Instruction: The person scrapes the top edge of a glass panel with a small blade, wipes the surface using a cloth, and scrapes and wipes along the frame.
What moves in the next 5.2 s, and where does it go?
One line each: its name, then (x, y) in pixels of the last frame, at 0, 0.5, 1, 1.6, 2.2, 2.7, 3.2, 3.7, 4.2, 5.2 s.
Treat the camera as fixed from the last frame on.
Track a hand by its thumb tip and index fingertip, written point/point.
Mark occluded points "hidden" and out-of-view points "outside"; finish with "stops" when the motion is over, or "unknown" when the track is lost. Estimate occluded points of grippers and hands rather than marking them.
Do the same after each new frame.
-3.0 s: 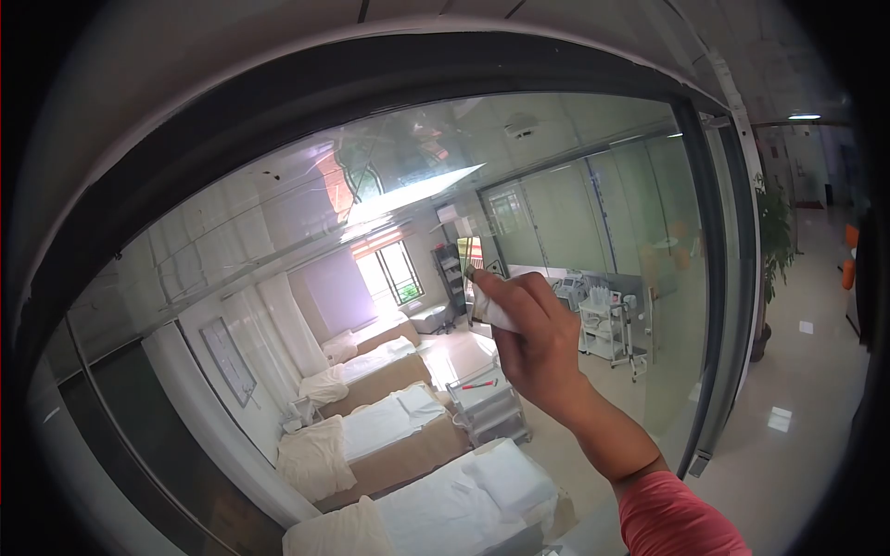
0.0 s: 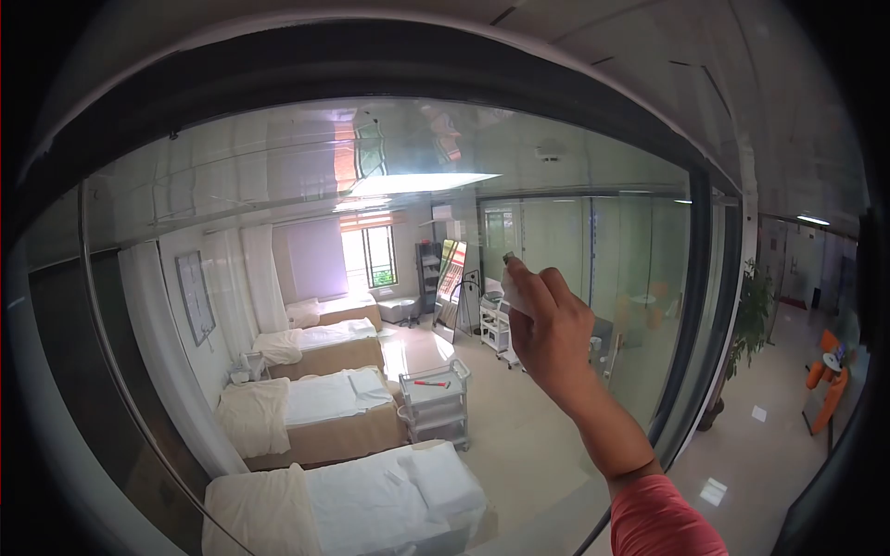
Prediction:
small blade wrapped in white tissue: hidden hidden hidden (601, 285) (594, 287) (575, 298) (535, 288) (551, 246) (539, 234) (535, 137)
white wiping cloth: hidden hidden hidden (540, 303) (560, 217) (501, 253) (503, 198) (495, 259) (517, 279) (523, 283)

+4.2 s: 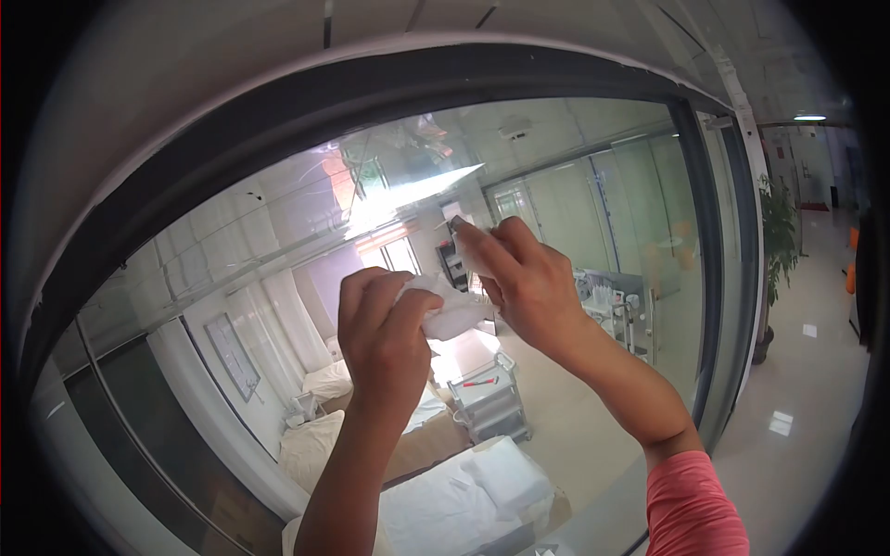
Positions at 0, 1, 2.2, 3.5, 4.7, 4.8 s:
small blade wrapped in white tissue: (466, 245) (430, 139) (415, 154) (411, 155) (429, 140) (430, 143)
right hand: (484, 254)/(465, 217) (446, 166)/(426, 135) (435, 177)/(410, 148) (424, 158)/(384, 144) (451, 144)/(411, 135) (451, 144)/(410, 138)

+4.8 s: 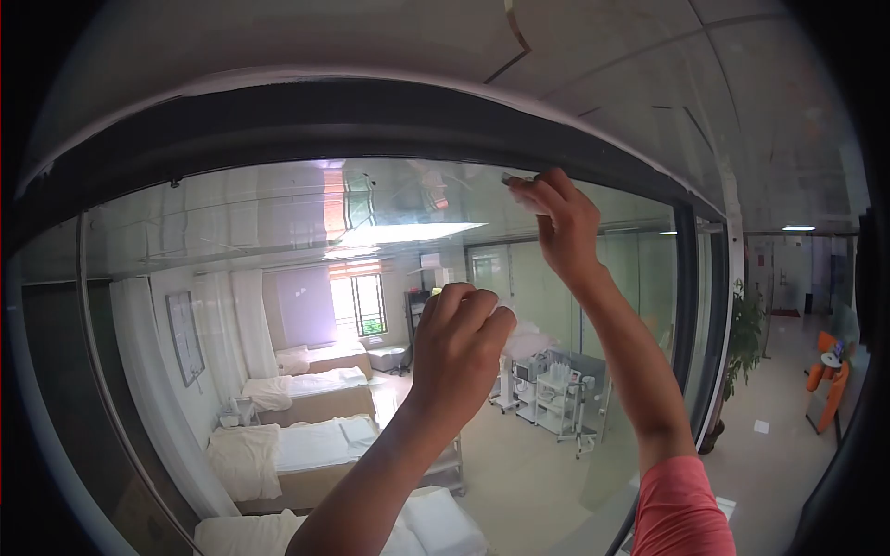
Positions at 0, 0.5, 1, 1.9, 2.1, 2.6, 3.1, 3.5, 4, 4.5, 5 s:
small blade wrapped in white tissue: (524, 196) (521, 193) (528, 194) (516, 194) (510, 192) (518, 194) hidden hidden hidden (526, 215) (526, 202)
white wiping cloth: (523, 339) (523, 338) (524, 336) (528, 337) (518, 331) (524, 337) hidden hidden hidden (526, 308) (530, 305)
left hand: (493, 333)/(501, 324) (494, 330)/(503, 321) (485, 329)/(509, 321) (487, 330)/(514, 325) (487, 329)/(514, 325) (487, 330)/(511, 324) (541, 319)/(532, 314) (547, 327)/(543, 320) (566, 347)/(571, 343) (494, 290)/(517, 287) (490, 286)/(514, 285)
right hand: (537, 202)/(514, 186) (536, 198)/(513, 184) (545, 198)/(522, 185) (535, 199)/(514, 187) (527, 198)/(509, 186) (533, 206)/(519, 190) (582, 193)/(582, 181) (556, 175)/(567, 159) (572, 197)/(583, 179) (543, 227)/(531, 198) (534, 213)/(524, 187)

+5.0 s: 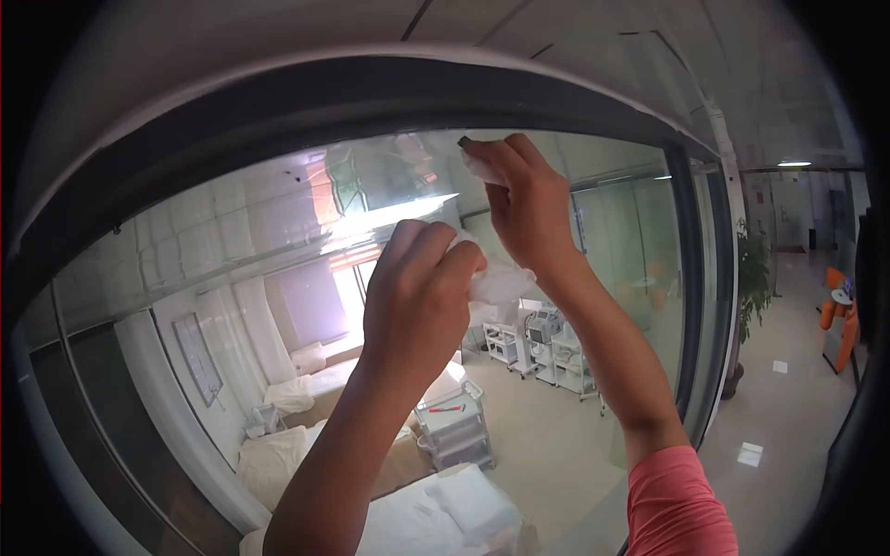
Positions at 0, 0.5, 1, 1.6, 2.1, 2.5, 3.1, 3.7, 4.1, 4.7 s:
small blade wrapped in white tissue: (480, 164) (466, 166) (452, 161) (460, 173) (469, 173) (473, 158) (476, 174) (486, 168) (580, 258) (563, 256)
white wiping cloth: (496, 285) (494, 287) (500, 295) (498, 296) (497, 294) (497, 293) (495, 290) (501, 283) (484, 241) (481, 247)
left hand: (446, 269)/(473, 264) (450, 272)/(473, 266) (455, 270)/(480, 266) (453, 271)/(477, 266) (451, 270)/(474, 267) (450, 271)/(474, 268) (449, 271)/(473, 267) (457, 272)/(472, 257) (437, 252)/(457, 200) (435, 253)/(453, 204)
right hand: (493, 175)/(473, 147) (482, 185)/(454, 150) (471, 185)/(446, 149) (473, 187)/(453, 153) (480, 188)/(461, 153) (484, 184)/(465, 149) (491, 187)/(466, 157) (491, 178)/(472, 153) (563, 228)/(542, 209) (542, 259)/(532, 245)

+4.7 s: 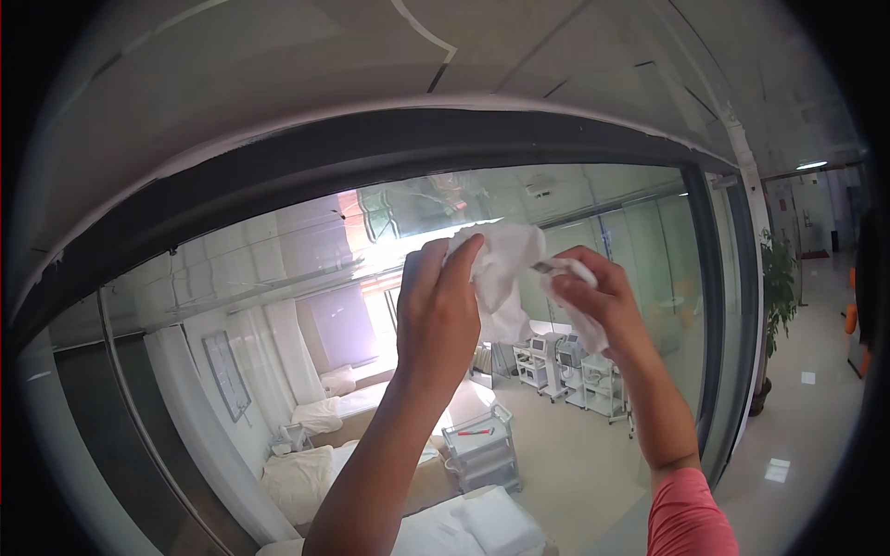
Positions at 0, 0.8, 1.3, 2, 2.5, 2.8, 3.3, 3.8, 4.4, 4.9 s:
small blade wrapped in white tissue: (573, 281) (581, 300) (581, 299) (576, 301) (576, 302) (576, 302) (577, 303) (574, 304) (565, 271) (508, 277)
white wiping cloth: (501, 275) (513, 212) (484, 216) (517, 208) (503, 203) (509, 201) (524, 204) (489, 201) (502, 265) (490, 275)
left hand: (461, 281)/(476, 239) (481, 189)/(496, 173) (455, 194)/(466, 177) (485, 189)/(490, 182) (467, 187)/(471, 182) (470, 185)/(473, 181) (487, 192)/(495, 184) (457, 199)/(468, 176) (460, 261)/(486, 241) (451, 257)/(471, 240)
right hand: (555, 284)/(546, 273) (577, 298)/(578, 282) (575, 298)/(579, 282) (568, 299)/(571, 284) (567, 298)/(571, 284) (569, 300)/(572, 285) (566, 304)/(570, 287) (566, 303)/(570, 287) (553, 270)/(550, 254) (524, 284)/(511, 260)

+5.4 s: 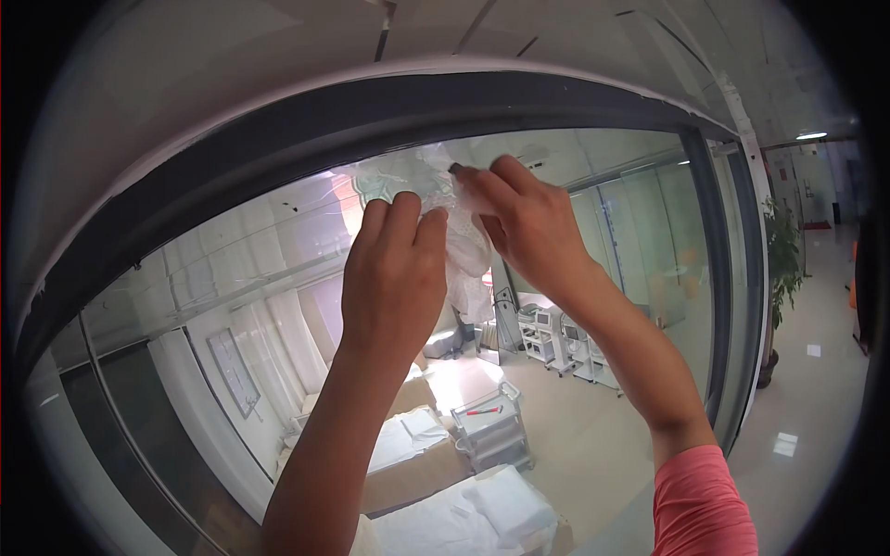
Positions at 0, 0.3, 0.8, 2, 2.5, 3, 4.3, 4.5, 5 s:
small blade wrapped in white tissue: (467, 190) (469, 188) (468, 183) (471, 177) (467, 174) (458, 194) (453, 196) (451, 190) (443, 178)
white wiping cloth: (466, 261) (470, 257) (473, 265) (467, 267) (467, 264) (469, 283) stops
left hand: (424, 240)/(438, 211) (429, 241)/(436, 209) (446, 236)/(443, 206) (443, 236)/(439, 215) (443, 235)/(439, 217) (440, 235)/(436, 222) (436, 238)/(430, 238) stops
right hand: (480, 208)/(467, 176) (479, 207)/(467, 172) (480, 202)/(466, 169) (488, 194)/(463, 160) (486, 194)/(457, 159) (474, 215)/(452, 179) (470, 210)/(447, 181) (464, 204)/(446, 175) (461, 193)/(436, 167)

